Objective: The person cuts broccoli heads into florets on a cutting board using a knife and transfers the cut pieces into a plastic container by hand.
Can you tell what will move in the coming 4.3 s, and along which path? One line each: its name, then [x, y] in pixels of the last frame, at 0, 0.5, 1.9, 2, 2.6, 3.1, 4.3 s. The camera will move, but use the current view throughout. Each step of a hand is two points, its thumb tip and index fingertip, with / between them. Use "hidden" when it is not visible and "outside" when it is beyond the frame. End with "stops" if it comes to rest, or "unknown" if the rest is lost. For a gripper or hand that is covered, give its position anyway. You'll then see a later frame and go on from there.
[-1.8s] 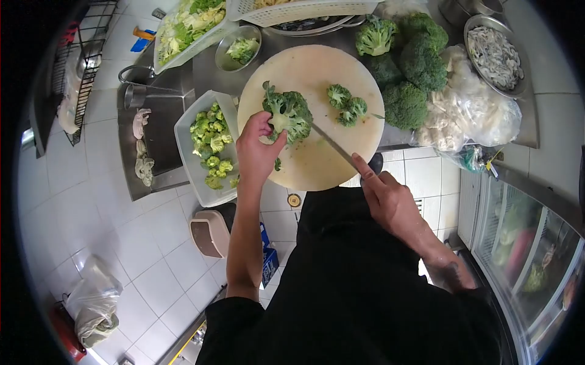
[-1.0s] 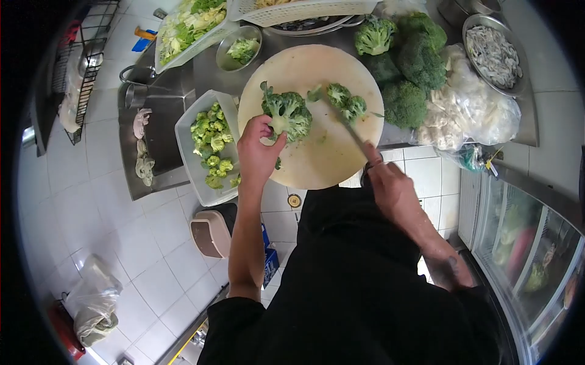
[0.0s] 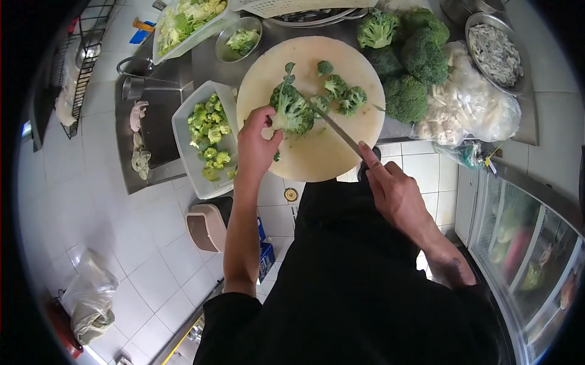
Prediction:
kitchen knife: [344, 136] [330, 142] [344, 140] [340, 114] [341, 144] [338, 144] [332, 143]
left hand: [280, 131]/[272, 112] [281, 129]/[265, 118] [293, 129]/[277, 111] [291, 129]/[274, 113] [283, 137]/[281, 125] [280, 145]/[282, 135] [278, 139]/[280, 120]
right hand: [372, 178]/[364, 143] [354, 173]/[350, 141] [375, 178]/[363, 145] [374, 174]/[367, 138] [371, 183]/[361, 148] [370, 179]/[358, 147] [360, 171]/[349, 141]

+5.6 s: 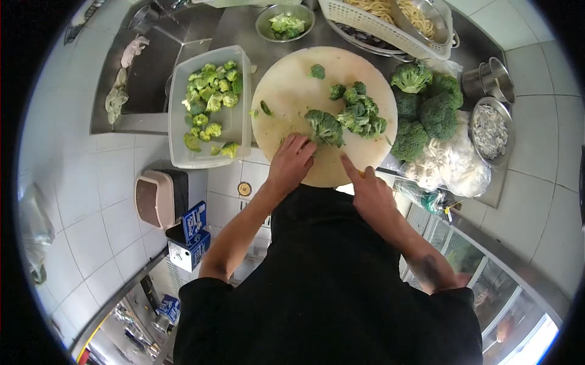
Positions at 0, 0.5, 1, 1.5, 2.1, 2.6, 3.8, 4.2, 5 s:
kitchen knife: [340, 153] [346, 161] [352, 169] [350, 161] [337, 172] [370, 150] [382, 149] [390, 155] [411, 159]
broccoli head: [323, 128] [327, 125] [328, 125] [316, 142] [315, 143] [322, 137] hidden hidden hidden
broccoli stalk piece: hidden [271, 31] [288, 24] stops
left hand: [309, 159]/[314, 147] [277, 47]/[268, 31] [321, 135]/[340, 112] [307, 148]/[299, 146] [304, 153]/[300, 152] [329, 157]/[330, 125] [316, 118]/[308, 99] [307, 90]/[294, 49] [352, 129]/[349, 94]
right hand: [362, 188]/[347, 154] [361, 193]/[352, 166] [373, 204]/[368, 179] [366, 198]/[366, 169] [356, 203]/[351, 175] [386, 192]/[388, 164] [392, 192]/[398, 166] [395, 194]/[403, 169] [409, 201]/[418, 178]

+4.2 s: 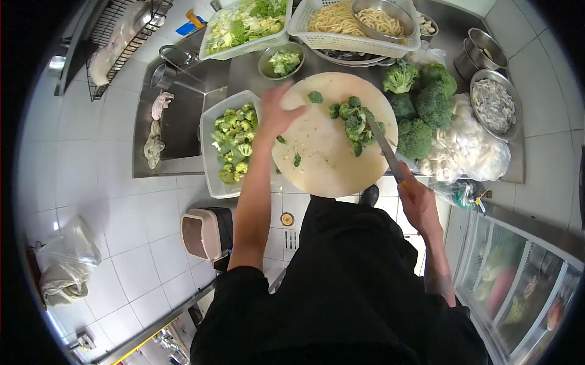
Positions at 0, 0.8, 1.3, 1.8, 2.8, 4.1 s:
kitchen knife: [388, 152] [410, 152] [406, 145] [403, 143] [421, 146] [406, 143]
bunch of cut broccoli florets: [357, 123] [358, 124] [356, 119] [354, 119] [370, 120] [236, 135]
left hand: [306, 115]/[288, 83] [354, 139]/[345, 110] [351, 140]/[340, 113] [345, 131]/[340, 116] [374, 142]/[378, 117] [356, 106]/[355, 89]
right hand: [401, 188]/[403, 162] [417, 192]/[422, 168] [416, 186]/[420, 161] [415, 182]/[417, 157] [427, 184]/[431, 159] [418, 181]/[421, 159]

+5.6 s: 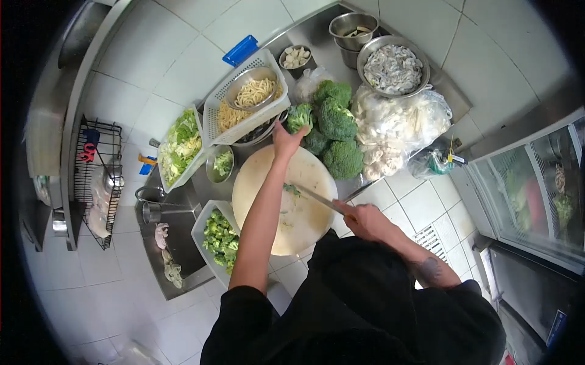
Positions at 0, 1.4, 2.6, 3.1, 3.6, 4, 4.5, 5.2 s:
kitchen knife: [320, 199] [287, 200] [302, 196] [292, 208] [286, 212] [272, 198] [285, 213] [288, 214]
broccoli head: [299, 119] [261, 201] [267, 192] [255, 202] stops
left hand: [306, 129]/[281, 116] [266, 208]/[250, 202] [270, 206]/[260, 183] [255, 209]/[249, 191] stops
right hand: [349, 219]/[337, 201] [319, 224]/[301, 204] [338, 216]/[321, 198] [324, 224]/[307, 208] [316, 228]/[300, 212] [308, 224]/[287, 202] [313, 228]/[296, 212] [313, 226]/[297, 210]

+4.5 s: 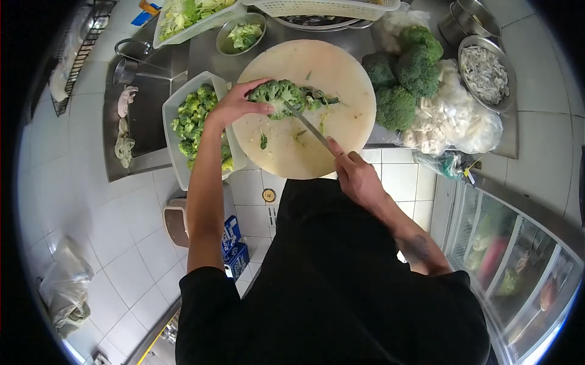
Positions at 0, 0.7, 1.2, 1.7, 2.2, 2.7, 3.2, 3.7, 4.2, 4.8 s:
kitchen knife: [313, 130] [316, 133] [342, 113] [308, 130] [304, 122] [347, 116] [321, 138] [318, 138] [316, 120] [301, 117]
broccoli head: [277, 99] [277, 98] [273, 97] [272, 97] [271, 95] [260, 108] [259, 114] [268, 117] stops
left hand: [271, 110]/[274, 82] [268, 111]/[272, 83] [265, 108]/[261, 83] [266, 107]/[257, 89] [261, 102]/[256, 87] [258, 117]/[253, 88] [255, 125]/[250, 108] [272, 138]/[258, 119] [279, 136]/[272, 117] [275, 135]/[263, 122]
right hand: [337, 164]/[330, 137] [337, 162]/[330, 135] [361, 153]/[360, 124] [328, 165]/[324, 138] [331, 162]/[320, 129] [364, 153]/[362, 123] [349, 168]/[339, 143] [350, 175]/[341, 145] [347, 164]/[341, 129] [332, 163]/[329, 129]

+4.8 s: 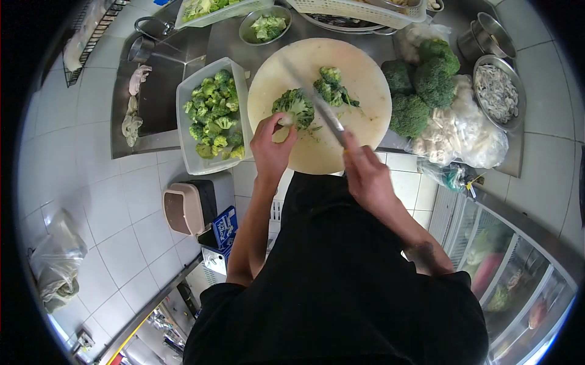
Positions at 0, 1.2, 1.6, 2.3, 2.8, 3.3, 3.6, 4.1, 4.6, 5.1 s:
kitchen knife: [324, 111] [332, 143] [352, 141] [321, 124] [349, 125] [315, 133] [309, 125] [332, 119] [339, 133] [301, 148]
broccoli head: [292, 109] [286, 109] [288, 110] [297, 121] [294, 116] [289, 108] [285, 106] [289, 112] [285, 122] [281, 116]
left hand: [293, 127]/[283, 113] [286, 125]/[272, 116] [274, 126]/[272, 110] [296, 141]/[289, 125] [291, 139]/[283, 123] [284, 120]/[273, 110] [280, 112]/[270, 110] [279, 124]/[268, 114] [276, 137]/[265, 134] [279, 140]/[266, 123]
right hand: [349, 160]/[351, 126] [355, 172]/[347, 145] [381, 178]/[375, 154] [355, 171]/[350, 139] [369, 164]/[364, 136] [342, 171]/[334, 144] [338, 161]/[328, 134] [358, 156]/[350, 127] [362, 171]/[358, 141] [340, 187]/[323, 160]

